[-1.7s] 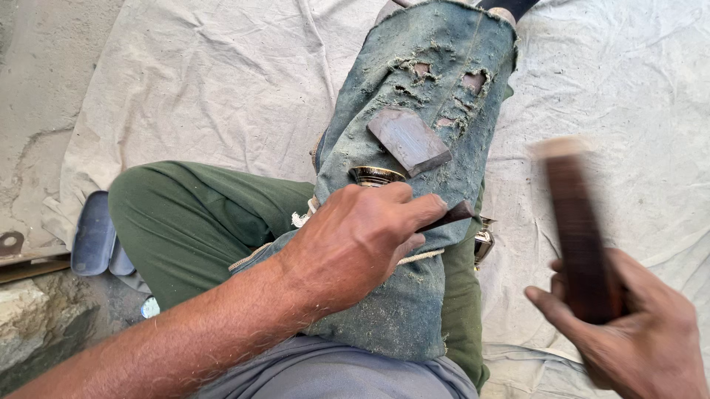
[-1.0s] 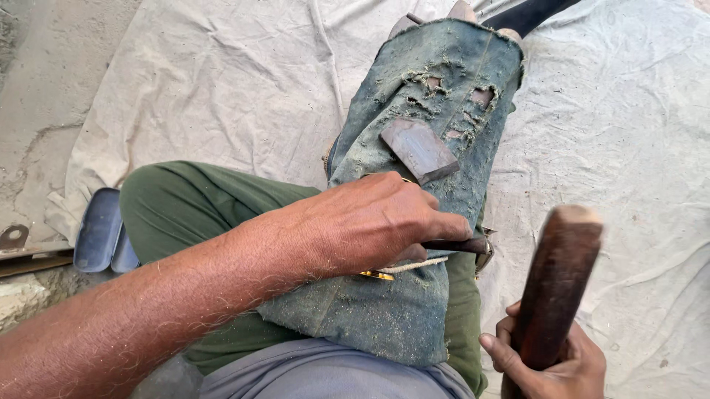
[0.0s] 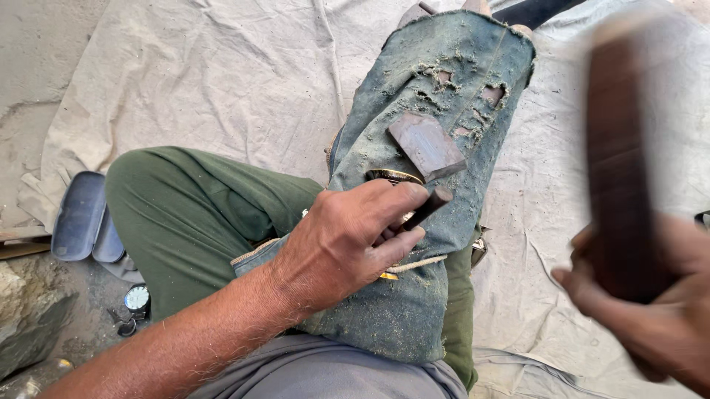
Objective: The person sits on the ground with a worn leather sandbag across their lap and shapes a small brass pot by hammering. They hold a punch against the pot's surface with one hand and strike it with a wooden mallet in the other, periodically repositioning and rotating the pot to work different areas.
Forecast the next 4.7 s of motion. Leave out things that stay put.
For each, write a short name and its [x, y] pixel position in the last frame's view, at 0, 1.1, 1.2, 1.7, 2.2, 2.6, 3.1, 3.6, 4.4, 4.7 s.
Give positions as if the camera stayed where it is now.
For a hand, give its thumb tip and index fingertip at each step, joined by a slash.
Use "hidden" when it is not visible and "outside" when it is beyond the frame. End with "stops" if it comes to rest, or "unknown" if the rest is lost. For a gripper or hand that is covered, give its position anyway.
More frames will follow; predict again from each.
dark wooden mallet stick: [623, 194] [462, 252] [452, 249] [459, 249] [561, 285] [514, 278] [541, 306] [514, 302] [613, 194] [531, 172]
dark metal punch: [419, 214] [355, 207] [357, 214] [352, 203] [459, 191] [464, 208] [468, 241] [466, 250] [448, 191] [422, 176]
small engraved black and brass pot: [387, 219] [383, 224] [383, 223] [382, 225] [386, 234] stops
left hand: [423, 236]/[427, 193] [350, 231]/[351, 194] [354, 238]/[353, 200] [349, 230]/[348, 192] [441, 222]/[470, 180] [435, 221]/[473, 208] [448, 240]/[457, 243] [432, 242]/[469, 255] [436, 213]/[467, 175] [421, 204]/[424, 167]
right hand: [555, 273]/[583, 248] [419, 287]/[428, 261] [412, 279]/[423, 253] [411, 280]/[424, 254] [486, 319]/[520, 272] [470, 316]/[486, 289] [477, 315]/[498, 295] [482, 304]/[500, 297] [550, 257]/[564, 220] [580, 220]/[581, 188]

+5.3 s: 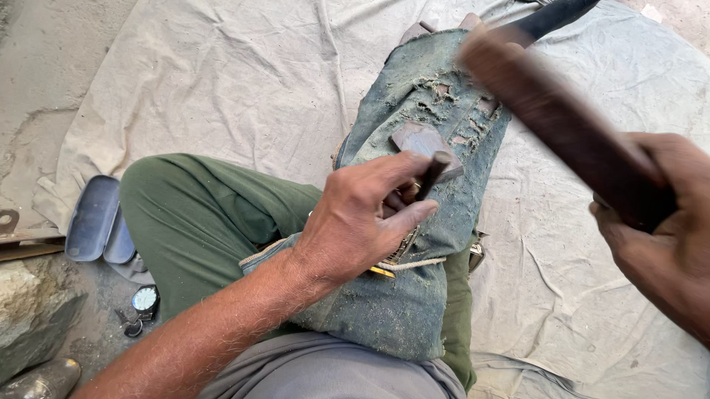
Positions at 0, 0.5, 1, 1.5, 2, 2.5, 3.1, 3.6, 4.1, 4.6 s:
dark wooden mallet stick: [571, 133] [593, 180] [551, 206] [596, 257] [543, 299] [535, 322] [518, 292] [539, 214] [503, 147] [636, 200]
dark metal punch: [427, 182] [415, 195] [420, 203] [453, 202] [466, 223] [463, 250] [457, 223] [435, 195] [395, 188] [429, 193]
left hand: [435, 210]/[433, 167] [426, 215]/[411, 188] [427, 219]/[417, 194] [438, 224]/[473, 186] [457, 213]/[483, 215] [452, 245]/[473, 257] [431, 235]/[470, 218] [431, 221]/[445, 182] [405, 211]/[394, 182] [425, 221]/[438, 181]
right hand: [597, 205]/[608, 162] [572, 244]/[598, 214] [604, 238]/[624, 204] [533, 297]/[552, 269] [485, 328]/[505, 307] [473, 340]/[486, 339] [484, 326]/[500, 315] [549, 261]/[572, 197] [546, 186]/[530, 124] [558, 204]/[597, 158]

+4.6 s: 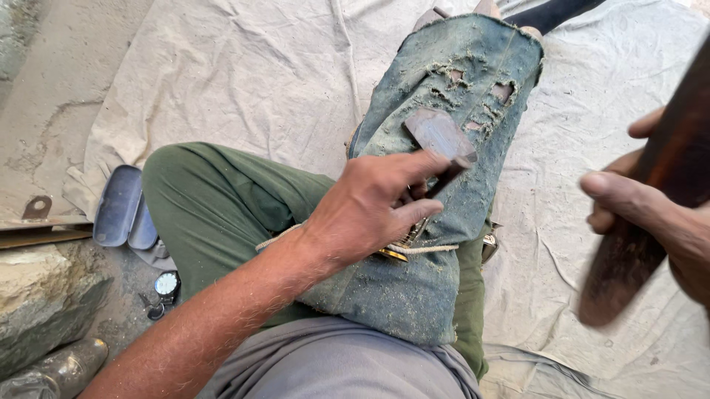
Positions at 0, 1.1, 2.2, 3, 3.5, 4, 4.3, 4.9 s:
dark wooden mallet stick: [657, 188] [562, 313] [570, 203] [547, 137] [566, 209] [538, 290] [574, 328] [619, 292]
dark metal punch: [442, 182] [474, 238] [445, 195] [411, 194] [451, 196] [463, 222] [469, 243] [461, 215]
left hand: [437, 209]/[451, 169] [456, 228]/[482, 237] [438, 219]/[453, 179] [424, 211]/[420, 176] [437, 222]/[453, 183] [439, 232]/[475, 217] [447, 241]/[492, 240] [441, 238]/[472, 206]
right hand: [575, 193]/[616, 146] [491, 327]/[510, 316] [566, 255]/[597, 204] [552, 207]/[555, 128] [549, 268]/[570, 231] [495, 313]/[515, 301] [493, 330]/[511, 321] [525, 300]/[551, 291]

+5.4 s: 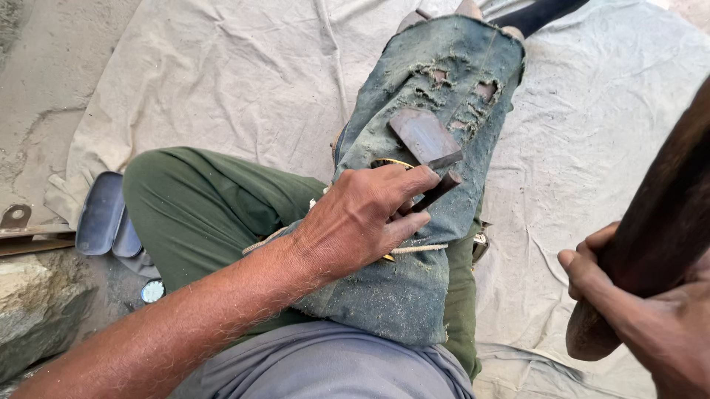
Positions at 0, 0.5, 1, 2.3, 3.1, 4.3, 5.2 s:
dark wooden mallet stick: [655, 227] [520, 281] [450, 248] [540, 301] [534, 308] [520, 163] [588, 257]
dark metal punch: [430, 197] [457, 227] [380, 109] [463, 210] [466, 242] [405, 180] [463, 203]
left hand: [429, 222]/[436, 181] [436, 217]/[459, 217] [398, 119]/[387, 103] [438, 226]/[478, 204] [431, 235]/[467, 242] [416, 200]/[402, 173] [446, 210]/[483, 186]
right hand: [562, 256]/[587, 241] [486, 310]/[501, 299] [415, 264]/[422, 247] [476, 325]/[497, 301] [457, 326]/[477, 310] [563, 202]/[561, 129] [515, 297]/[534, 277]

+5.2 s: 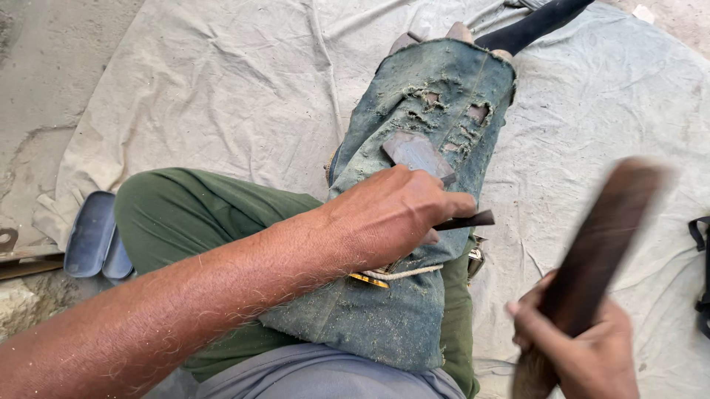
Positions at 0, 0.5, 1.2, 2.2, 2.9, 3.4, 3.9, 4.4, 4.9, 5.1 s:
dark wooden mallet stick: [582, 272] [505, 320] [529, 254] [531, 173] [565, 278] [583, 359] [609, 306] [592, 134] [510, 137] [565, 101]
dark metal punch: [457, 223] [463, 265] [454, 231] [395, 205] [454, 232] [459, 273] [451, 239] [420, 213] [379, 221] [401, 212]
left hand: [440, 230]/[477, 206] [455, 259]/[452, 266] [428, 247]/[459, 222] [406, 226]/[393, 202] [434, 243]/[465, 221] [439, 263]/[479, 273] [433, 263]/[470, 232] [416, 241]/[418, 202] [397, 233]/[376, 225] [411, 238]/[401, 204]
right hand: [511, 312]/[530, 292] [468, 340]/[493, 329] [514, 299]/[551, 261] [571, 227]/[578, 151] [508, 309]/[531, 277] [481, 345]/[500, 343] [518, 301]/[550, 279] [541, 239]/[558, 166] [547, 211]/[521, 141] [570, 197]/[601, 130]

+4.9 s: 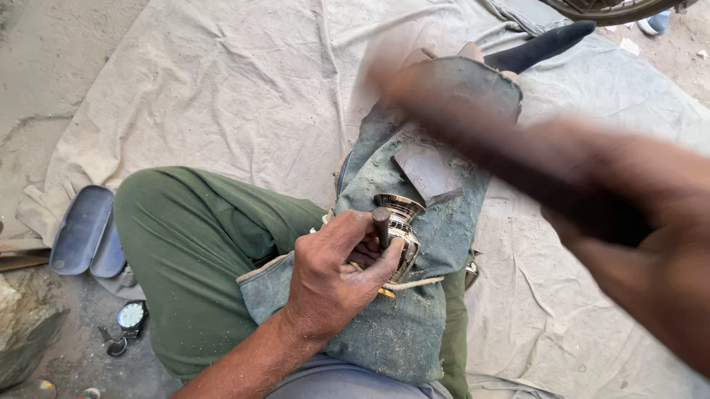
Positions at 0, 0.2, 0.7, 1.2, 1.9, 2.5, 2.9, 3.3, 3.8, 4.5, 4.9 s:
dark wooden mallet stick: [516, 155] [569, 125] [587, 223] [503, 324] [516, 383] [596, 284] [558, 254] [596, 271] [495, 311] [564, 322] [589, 281]
dark metal punch: [383, 231] [407, 222] [432, 228] [459, 271] [458, 310] [438, 238] [424, 239] [425, 240] [380, 210] [450, 254] [442, 253]
left hand: [400, 243]/[379, 234] [415, 249]/[406, 215] [426, 253]/[439, 214] [431, 265]/[456, 263] [454, 298]/[453, 311] [417, 266]/[440, 230] [417, 261]/[430, 224] [413, 262]/[425, 233] [376, 243]/[387, 201] [425, 281]/[458, 251] [428, 274]/[446, 244]
right hand: [548, 228]/[526, 159] [571, 216]/[602, 154] [520, 285]/[540, 259] [474, 358]/[490, 349] [480, 372]/[505, 360] [525, 330]/[555, 291] [554, 310]/[576, 290] [558, 326]/[580, 297] [444, 340]/[468, 298] [497, 345]/[520, 330] [534, 346]/[554, 325]

